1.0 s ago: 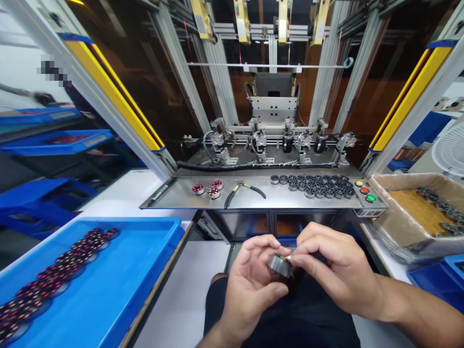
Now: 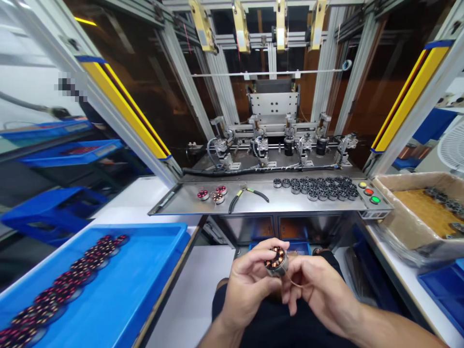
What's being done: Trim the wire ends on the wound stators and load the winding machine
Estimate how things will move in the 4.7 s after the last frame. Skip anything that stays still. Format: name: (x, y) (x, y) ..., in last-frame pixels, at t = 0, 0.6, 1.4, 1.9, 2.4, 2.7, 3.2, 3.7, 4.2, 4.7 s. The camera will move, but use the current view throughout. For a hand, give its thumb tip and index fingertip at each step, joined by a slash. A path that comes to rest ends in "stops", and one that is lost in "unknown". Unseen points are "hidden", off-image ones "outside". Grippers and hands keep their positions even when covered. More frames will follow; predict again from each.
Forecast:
copper-wound stator: (276, 261) (293, 271) (286, 274) (280, 300) (237, 299) (195, 278) (199, 279) (231, 277) (249, 274) (246, 275)
green and black wire cutters: (245, 193) (245, 193) (245, 193) (245, 193) (245, 193) (245, 193) (254, 190) (287, 259) (291, 303) (286, 306)
left hand: (279, 286)/(273, 258) (299, 300)/(290, 256) (288, 288)/(289, 267) (279, 317)/(290, 298) (237, 315)/(237, 296) (201, 291)/(189, 275) (205, 289)/(198, 267) (237, 285)/(230, 262) (256, 282)/(249, 261) (253, 285)/(248, 264)
right hand: (299, 266)/(282, 287) (295, 281)/(293, 259) (319, 263)/(319, 273) (311, 288)/(303, 298) (256, 293)/(260, 307) (229, 208)/(240, 188) (248, 199)/(253, 190) (287, 283)/(278, 255) (300, 337)/(276, 288) (295, 330)/(267, 291)

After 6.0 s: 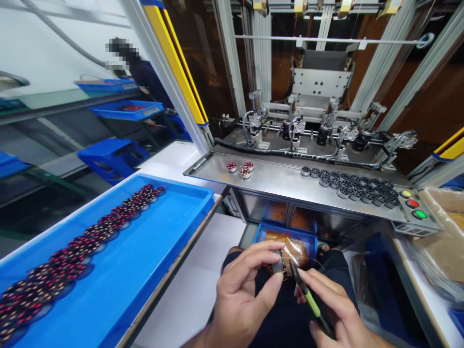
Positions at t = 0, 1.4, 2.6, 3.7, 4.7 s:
copper-wound stator: (278, 263) (277, 262) (280, 264) (251, 261) (88, 252)
green and black wire cutters: (307, 294) (318, 305) (311, 298) (300, 270) (278, 171)
left hand: (276, 274)/(279, 263) (268, 266)/(278, 256) (268, 278)/(266, 265) (238, 272)/(243, 233) (116, 245)/(105, 241)
right hand: (311, 319)/(295, 273) outside/(302, 286) (317, 340)/(296, 279) (305, 296)/(292, 255) (278, 177)/(282, 170)

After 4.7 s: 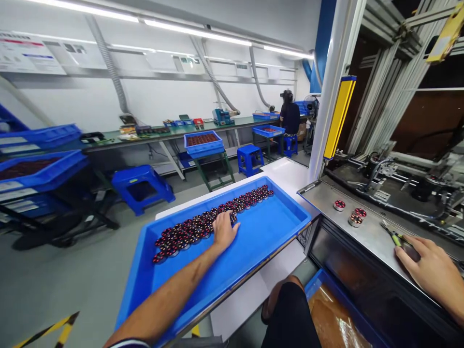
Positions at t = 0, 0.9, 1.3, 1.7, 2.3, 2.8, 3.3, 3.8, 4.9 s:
green and black wire cutters: (397, 239) (397, 240) (399, 241) (402, 242) outside stops
red-wound stator: (339, 205) (339, 205) (338, 204) (339, 200) outside outside outside outside outside
left hand: (243, 222)/(240, 215) (315, 202)/(315, 193) (336, 210)/(335, 189) (346, 205)/(330, 184) outside outside outside outside outside
right hand: (398, 247)/(402, 240) (392, 245)/(398, 242) (391, 245)/(398, 245) (392, 246)/(397, 241) outside unknown

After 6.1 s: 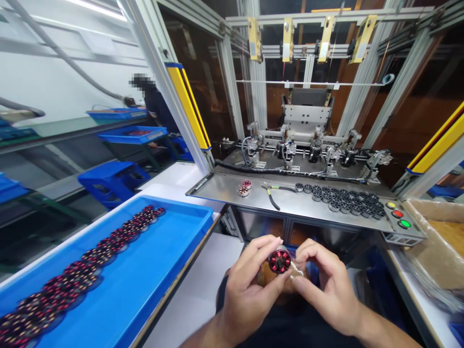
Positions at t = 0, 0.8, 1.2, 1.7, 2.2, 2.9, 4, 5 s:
red-wound stator: (279, 261) (277, 269) (276, 266) (277, 270) (275, 269) (276, 278) (284, 274) (289, 264)
left hand: (286, 272)/(282, 244) (282, 276)/(281, 257) (281, 273)/(280, 257) (285, 279)/(282, 258) (289, 282)/(282, 256) (288, 295)/(287, 263) (290, 299)/(295, 265) (282, 278)/(293, 264)
right hand: (289, 278)/(297, 276) (294, 257)/(296, 275) (287, 268)/(291, 260) (294, 257)/(298, 270) (295, 272)/(297, 279) (298, 282)/(292, 281) (298, 290)/(292, 291) (309, 264)/(300, 275)

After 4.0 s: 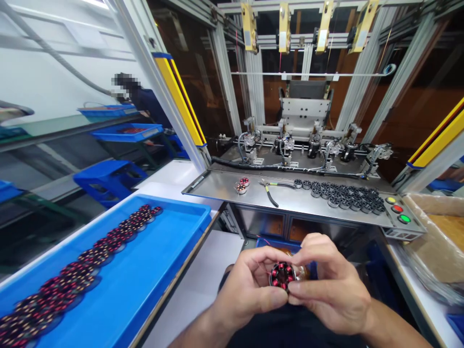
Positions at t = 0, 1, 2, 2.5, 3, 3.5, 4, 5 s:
red-wound stator: (282, 276) (287, 264) (293, 270) (295, 265) (296, 273) (295, 282) (296, 283) (302, 283)
left hand: (288, 302)/(293, 266) (280, 280)/(292, 263) (280, 324)/(273, 285) (291, 284)/(296, 263) (305, 297)/(292, 264) (298, 301)/(291, 274) (294, 298)/(295, 276) (297, 291)/(306, 286)
right hand: (296, 293)/(290, 295) (308, 265)/(299, 275) (309, 260)/(306, 276) (315, 267)/(310, 278) (304, 256)/(305, 282) (305, 261)/(305, 287) (305, 262)/(306, 288) (323, 304)/(319, 283)

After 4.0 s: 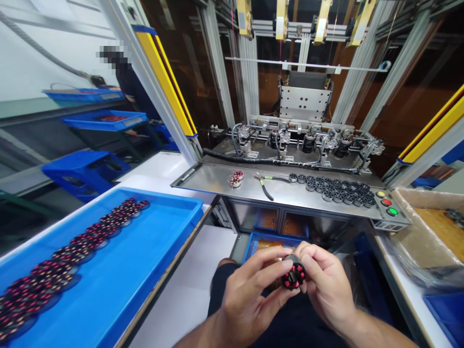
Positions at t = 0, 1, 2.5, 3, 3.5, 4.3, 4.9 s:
red-wound stator: (292, 273) (298, 273) (280, 284) (278, 277) (287, 263) (288, 255) (275, 245)
left hand: (290, 287)/(292, 266) (294, 280)/(302, 275) (268, 260)/(293, 291) (255, 256)/(292, 261) (252, 272)/(265, 238) (292, 276)/(284, 251) (277, 267)/(266, 246)
right hand: (301, 253)/(302, 278) (319, 292)/(316, 272) (290, 282)/(286, 289) (292, 259)/(293, 271) (303, 240)/(306, 259) (308, 241)/(307, 255) (289, 258)/(285, 275)

